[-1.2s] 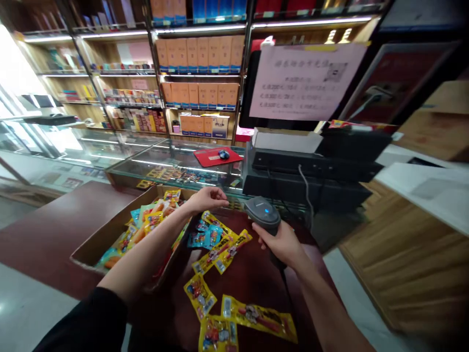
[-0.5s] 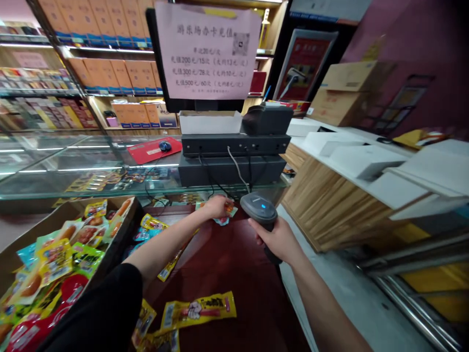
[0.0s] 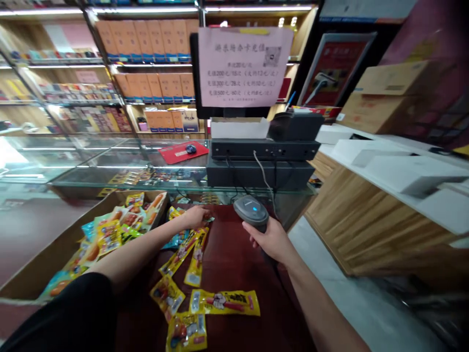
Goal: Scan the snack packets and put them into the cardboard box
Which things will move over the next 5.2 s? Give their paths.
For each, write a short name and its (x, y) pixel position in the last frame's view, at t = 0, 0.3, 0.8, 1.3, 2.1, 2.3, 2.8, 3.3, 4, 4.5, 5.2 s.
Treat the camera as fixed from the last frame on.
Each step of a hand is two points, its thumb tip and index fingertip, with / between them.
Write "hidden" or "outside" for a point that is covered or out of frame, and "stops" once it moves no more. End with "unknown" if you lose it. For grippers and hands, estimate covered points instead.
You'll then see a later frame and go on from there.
gray handheld barcode scanner: (236, 212) (206, 209) (199, 209) (192, 215) (192, 215) (193, 214) (180, 213) (207, 210) (214, 208) stops
lime green snack packet: hidden (181, 201) (172, 197) (175, 196) (173, 198) (157, 197) (128, 239) (128, 239) (128, 239) (128, 239) hidden
small blue snack packet: hidden hidden hidden hidden hidden hidden hidden (178, 227) (194, 227) (197, 227) (196, 214)
left hand: (207, 223)/(211, 219) (182, 202)/(185, 200) (168, 194)/(167, 192) (169, 199)/(169, 195) (167, 201)/(166, 196) (149, 199)/(148, 195) (83, 204)/(91, 200) (162, 197)/(163, 195) (196, 227)/(189, 220) (195, 229)/(197, 223) (197, 212)/(193, 211)

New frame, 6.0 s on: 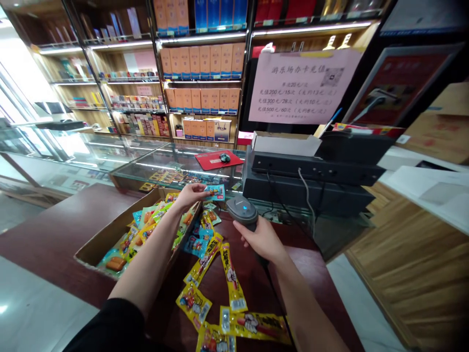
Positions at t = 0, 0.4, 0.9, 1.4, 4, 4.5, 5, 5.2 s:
gray handheld barcode scanner: (243, 214) (237, 219) (237, 219) (222, 220) (253, 220) (245, 223) stops
small blue snack packet: (214, 193) (211, 200) (211, 201) (159, 197) (115, 238) stops
left hand: (212, 193)/(209, 190) (209, 199)/(205, 194) (210, 200)/(206, 195) (154, 196)/(151, 192) (223, 203)/(221, 200) stops
right hand: (236, 223)/(240, 226) (230, 227)/(232, 223) (230, 228)/(232, 224) (214, 230)/(218, 228) (246, 229)/(249, 229) (238, 232)/(241, 230) stops

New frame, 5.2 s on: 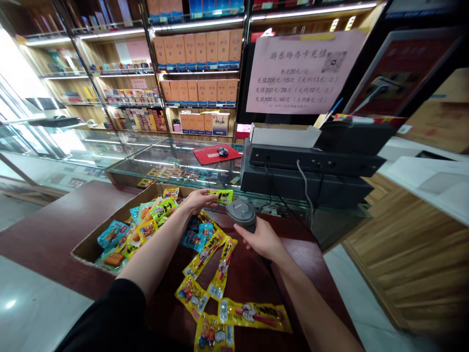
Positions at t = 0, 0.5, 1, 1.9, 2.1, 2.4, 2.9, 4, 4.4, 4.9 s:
gray handheld barcode scanner: (243, 216) (226, 211) (183, 207) (257, 210) (258, 212) (256, 213) (253, 214) (237, 225) (237, 224) (224, 220)
lime green snack packet: (221, 197) (188, 186) (164, 209) stops
yellow sausage stick packet: (212, 223) (212, 223) (212, 223) (212, 223) (212, 223) (212, 223) hidden (213, 193) (213, 193) (180, 185)
left hand: (219, 196)/(219, 193) (184, 188)/(184, 184) (119, 185)/(122, 185) (231, 198)/(228, 199) (230, 204)/(228, 205) (212, 224)/(219, 225) unknown
right hand: (236, 225)/(240, 225) (218, 221)/(221, 218) (174, 219)/(181, 210) (248, 218)/(252, 218) (251, 219)/(254, 220) (249, 221)/(253, 223) (246, 223)/(249, 222) (232, 237)/(231, 228) (232, 236)/(230, 225) (218, 231)/(220, 224)

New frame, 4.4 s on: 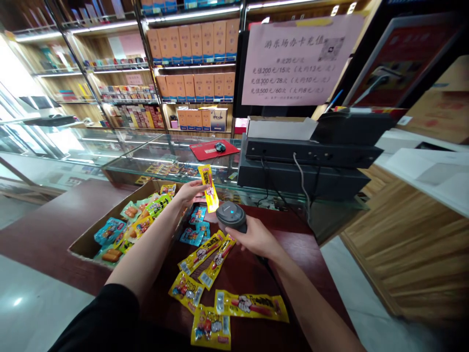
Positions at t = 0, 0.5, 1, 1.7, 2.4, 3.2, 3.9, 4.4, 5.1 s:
gray handheld barcode scanner: (233, 218) (220, 214) (182, 210) (246, 213) (252, 211) (245, 215) (244, 207) (235, 215) (230, 218)
yellow sausage stick packet: (209, 188) (175, 180) (128, 229) hidden hidden hidden hidden hidden hidden
yellow sausage stick packet: (202, 252) (202, 252) (202, 252) (202, 252) (202, 252) (211, 202) (213, 194) (203, 191) (208, 187)
left hand: (211, 186)/(209, 184) (180, 180)/(178, 178) (130, 181)/(134, 179) (219, 190)/(218, 189) (221, 237)/(220, 230) (217, 189)/(218, 193) (212, 182)/(214, 185) (205, 177)/(208, 178) (208, 179)/(208, 176)
right hand: (228, 229)/(226, 219) (213, 225)/(215, 219) (176, 221)/(183, 218) (238, 223)/(241, 220) (245, 221)/(250, 221) (240, 224)/(244, 224) (236, 218)/(240, 218) (228, 226)/(230, 224) (224, 228)/(227, 226)

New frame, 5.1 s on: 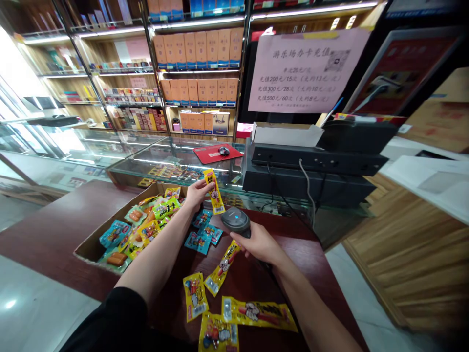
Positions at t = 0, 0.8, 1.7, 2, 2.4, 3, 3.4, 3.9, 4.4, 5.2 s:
gray handheld barcode scanner: (237, 223) (231, 223) (231, 223) (264, 227) (263, 225) (247, 223) (240, 233) (239, 234) (240, 235) (224, 206)
yellow sausage stick packet: (214, 192) (165, 176) hidden hidden hidden hidden hidden hidden hidden hidden
yellow sausage stick packet: (223, 267) (223, 267) (223, 267) (223, 267) (224, 266) (222, 212) (221, 208) (221, 208) (221, 208) (178, 183)
left hand: (215, 183)/(214, 180) (168, 168)/(167, 165) (186, 182)/(185, 180) (236, 240)/(231, 235) (234, 269)/(229, 258) (225, 206)/(225, 206) (224, 203)/(221, 203) (225, 203)/(221, 203) (224, 204)/(221, 203) (181, 177)/(180, 178)
right hand: (231, 234)/(233, 231) (225, 233)/(229, 233) (224, 235)/(229, 234) (256, 236)/(260, 237) (257, 234)/(261, 235) (242, 234)/(244, 232) (237, 244)/(238, 239) (236, 246)/(238, 241) (236, 247)/(237, 243) (217, 218)/(224, 220)

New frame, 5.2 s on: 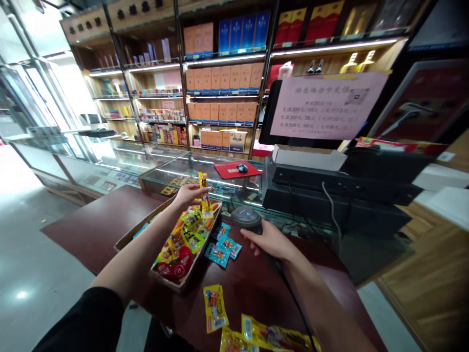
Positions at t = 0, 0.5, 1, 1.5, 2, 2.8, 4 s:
gray handheld barcode scanner: (248, 221) (227, 213) (267, 225) (274, 229) (267, 227) (259, 229) (257, 232)
small blue snack packet: (231, 247) (231, 247) (231, 247) (231, 247) (241, 227) (235, 213) (184, 202)
left hand: (210, 190)/(207, 190) (191, 192)/(190, 191) (242, 218)/(238, 214) (227, 245)/(231, 238) (239, 228)/(234, 223) (234, 210)/(227, 207) (185, 201)/(179, 200)
right hand: (241, 231)/(247, 234) (221, 222)/(227, 225) (260, 234)/(263, 235) (269, 236)/(271, 239) (262, 235)/(263, 236) (254, 238)/(257, 241) (250, 242)/(253, 244)

